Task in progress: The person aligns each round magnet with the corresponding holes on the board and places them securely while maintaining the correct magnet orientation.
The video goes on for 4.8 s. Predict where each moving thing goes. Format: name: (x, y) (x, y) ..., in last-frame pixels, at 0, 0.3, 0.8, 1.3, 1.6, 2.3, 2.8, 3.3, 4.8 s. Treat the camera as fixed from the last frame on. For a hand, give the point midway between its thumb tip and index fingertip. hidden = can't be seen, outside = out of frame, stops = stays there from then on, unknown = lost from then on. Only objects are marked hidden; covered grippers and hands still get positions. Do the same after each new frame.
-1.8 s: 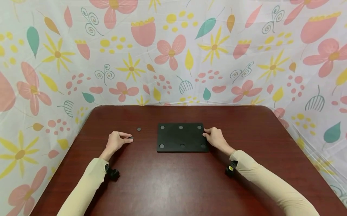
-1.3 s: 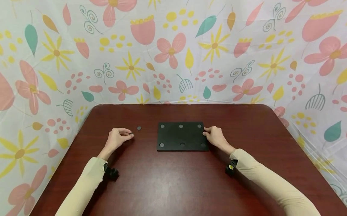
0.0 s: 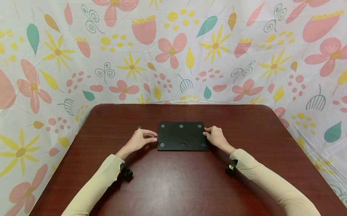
small round gray magnet: (156, 137) (161, 138) (170, 139) (173, 140) (176, 141) (181, 144) stops
left hand: (163, 138) (168, 139) (176, 140) (180, 141) (183, 142) (188, 145) (189, 145) (190, 145) (169, 131)

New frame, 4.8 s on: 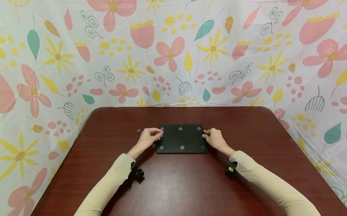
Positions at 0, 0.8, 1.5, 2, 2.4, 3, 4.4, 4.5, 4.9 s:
small round gray magnet: (139, 130) (139, 130) (139, 130) (139, 130) (139, 129) (142, 130) (154, 134) (155, 134) (158, 136)
left hand: (168, 133) (146, 129) (144, 130) (145, 130) (145, 130) (148, 130) (160, 135) (161, 136) (164, 137)

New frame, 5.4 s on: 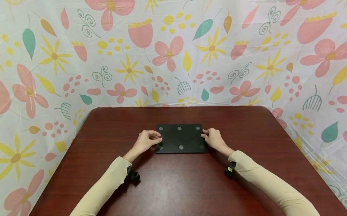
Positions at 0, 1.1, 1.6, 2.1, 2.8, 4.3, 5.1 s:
small round gray magnet: (161, 137) (169, 140) (173, 141) (178, 142) (185, 142) (197, 143) (199, 144)
left hand: (167, 139) (176, 142) (180, 143) (185, 143) (192, 143) (204, 144) (206, 145)

